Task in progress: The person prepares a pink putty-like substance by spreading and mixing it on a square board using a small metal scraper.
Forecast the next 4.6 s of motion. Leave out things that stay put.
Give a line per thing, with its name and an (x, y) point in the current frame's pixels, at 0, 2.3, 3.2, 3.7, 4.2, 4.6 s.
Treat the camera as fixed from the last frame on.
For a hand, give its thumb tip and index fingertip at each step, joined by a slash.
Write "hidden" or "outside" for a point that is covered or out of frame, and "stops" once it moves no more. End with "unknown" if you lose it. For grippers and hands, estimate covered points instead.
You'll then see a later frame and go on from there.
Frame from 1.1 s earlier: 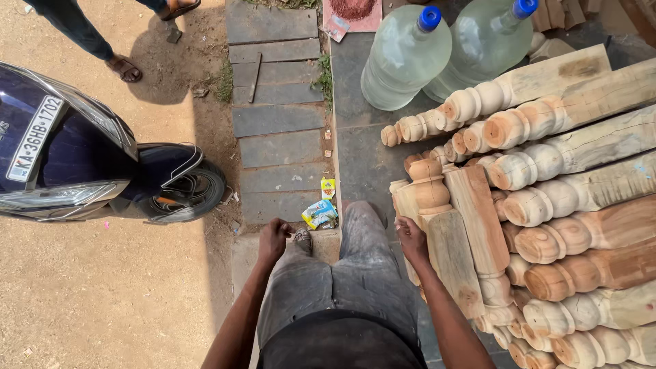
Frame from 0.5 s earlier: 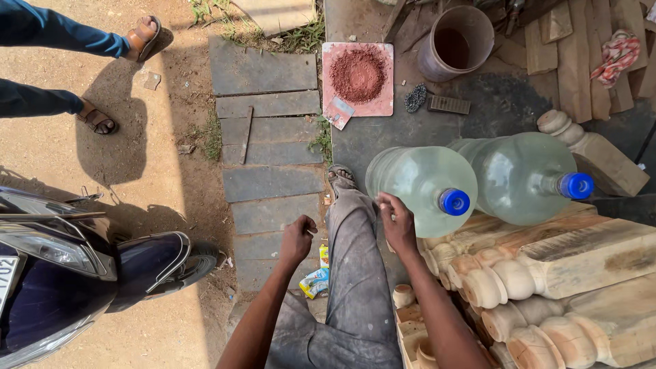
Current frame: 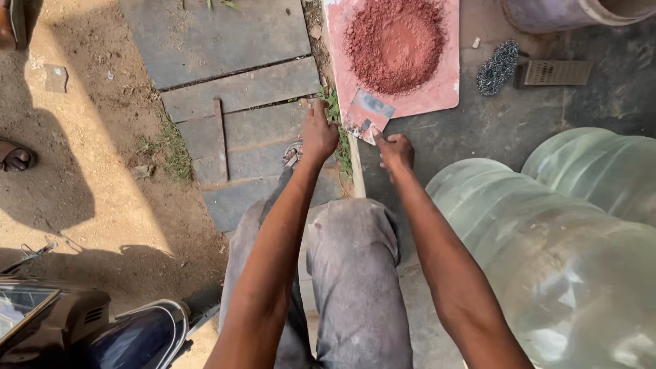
small metal scraper: (367, 116) (347, 16) (352, 74) (384, 84) (413, 15) (459, 77)
square board with pink putty: (394, 49) (406, 56) (406, 60) (404, 57) (407, 58) (410, 62)
left hand: (342, 104)/(331, 76) (354, 133)/(352, 119) (340, 134)/(346, 112) (362, 130)/(349, 113) (356, 125)/(348, 110) (355, 122)/(350, 113)
right hand: (365, 118)/(382, 131) (345, 14)/(330, 7) (338, 70)/(329, 73) (404, 114)/(374, 109) (424, 18)/(404, 9) (449, 79)/(454, 77)

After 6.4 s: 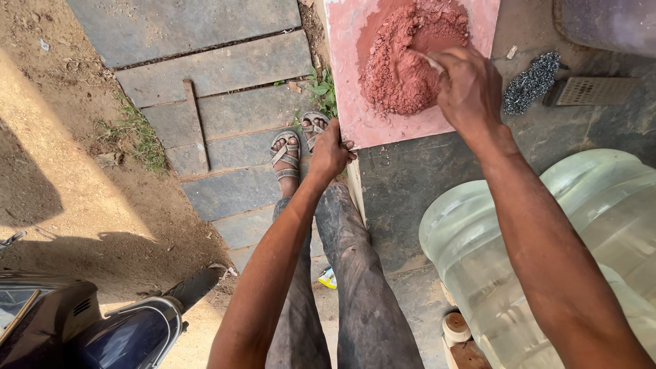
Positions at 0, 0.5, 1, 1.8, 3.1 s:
small metal scraper: (428, 60) (419, 55) (368, 59) (382, 114) (482, 58)
square board with pink putty: (410, 53) (412, 57) (412, 63) (414, 63) (417, 65)
right hand: (437, 55)/(423, 38) (423, 47)/(408, 32) (374, 33)/(359, 45) (401, 141)/(395, 117) (458, 66)/(482, 54)

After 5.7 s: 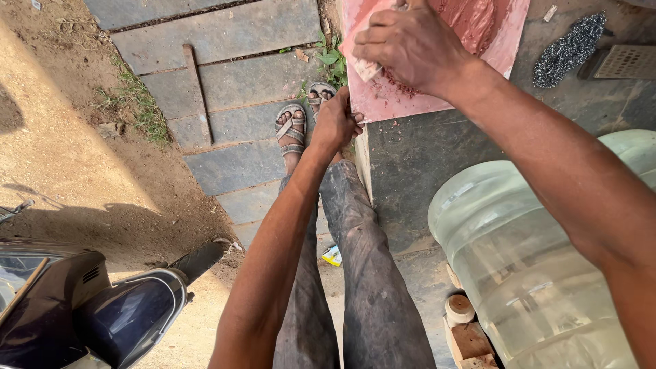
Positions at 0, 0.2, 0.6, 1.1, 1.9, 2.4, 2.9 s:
small metal scraper: (364, 59) (397, 115) (447, 18) (396, 51) (405, 79) (414, 40) (521, 16)
square board with pink putty: (435, 29) (434, 29) (435, 27) (436, 27) (439, 27) (433, 30) (449, 35)
right hand: (357, 31)/(334, 40) (391, 106)/(383, 99) (474, 60)/(456, 46) (405, 42)/(381, 38) (406, 101)/(395, 84) (399, 33)/(372, 21) (518, 19)/(526, 15)

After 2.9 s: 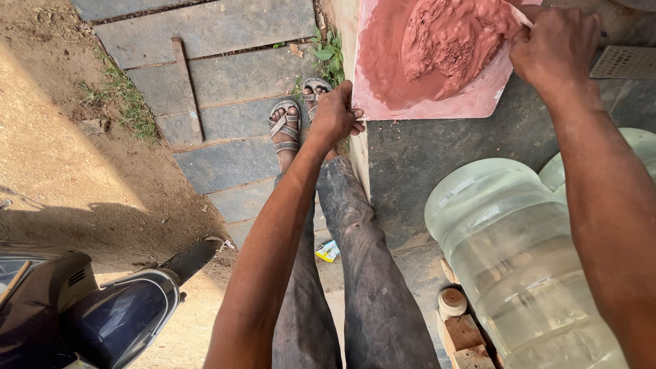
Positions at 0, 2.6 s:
small metal scraper: (519, 15) (365, 44)
square board with pink putty: (447, 33) (431, 33)
right hand: (516, 19)/(523, 14) (370, 32)/(358, 26)

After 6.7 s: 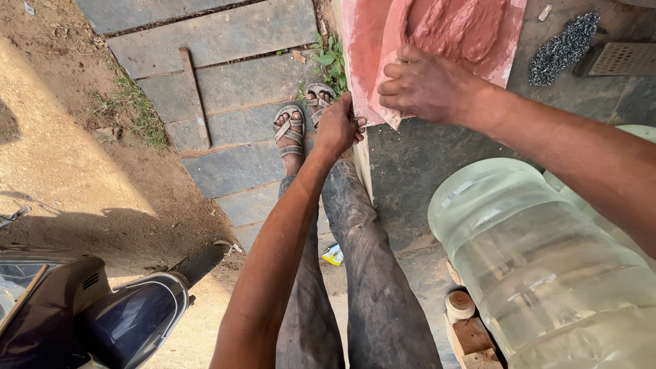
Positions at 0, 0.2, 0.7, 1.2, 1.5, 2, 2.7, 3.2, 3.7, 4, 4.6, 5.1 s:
small metal scraper: (388, 103) (415, 67) (411, 50) (439, 68) (454, 77) (421, 91) (422, 66) (424, 44) (376, 85) (414, 83) (414, 48) (508, 71)
left hand: (368, 108)/(366, 99) (369, 112)/(369, 99) (366, 114)/(366, 102) (367, 111)/(363, 103) (371, 112)/(367, 100) (369, 114)/(369, 99) (369, 112)/(370, 95) (365, 110)/(370, 90) (368, 113)/(370, 94) (368, 116)/(374, 93) (370, 105)/(371, 100) (372, 89)/(368, 102)
right hand: (383, 95)/(374, 93) (441, 93)/(423, 77) (391, 71)/(355, 47) unknown

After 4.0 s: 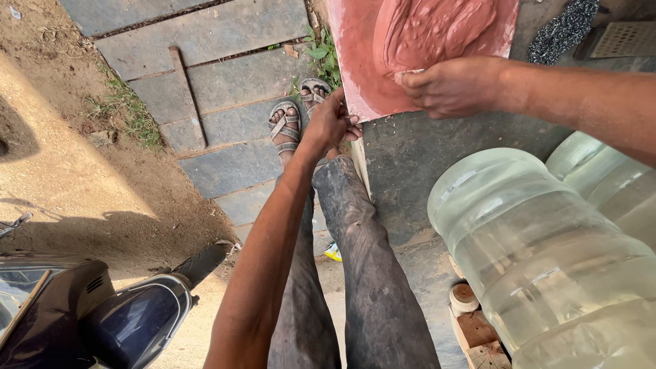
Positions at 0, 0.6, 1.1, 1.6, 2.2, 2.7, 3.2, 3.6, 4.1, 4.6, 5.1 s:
small metal scraper: (408, 74) (405, 36) (506, 57) (466, 49) (392, 125) (492, 136) (436, 159) (437, 112) (477, 151) (463, 133) (436, 138)
square board with pink putty: (423, 29) (418, 26) (426, 24) (430, 29) (428, 25) (432, 32) (436, 33) (446, 41) (441, 41) (427, 34) (435, 43)
left hand: (363, 110)/(368, 85) (364, 98)/(365, 93) (365, 82)/(362, 95) (370, 87)/(366, 100) (364, 85)/(370, 113) (359, 87)/(369, 117) (364, 87)/(370, 120) (364, 87)/(376, 115) (365, 90)/(375, 117) (361, 79)/(370, 107) (365, 82)/(374, 113)
right hand: (435, 103)/(421, 86) (386, 44)/(357, 22) (488, 55)/(502, 62) (461, 51)/(464, 37) (394, 157)/(392, 126) (475, 148)/(484, 133) (441, 168)/(444, 150) (422, 133)/(419, 105) (484, 164)/(486, 150) (474, 130)/(479, 122) (429, 137)/(437, 125)

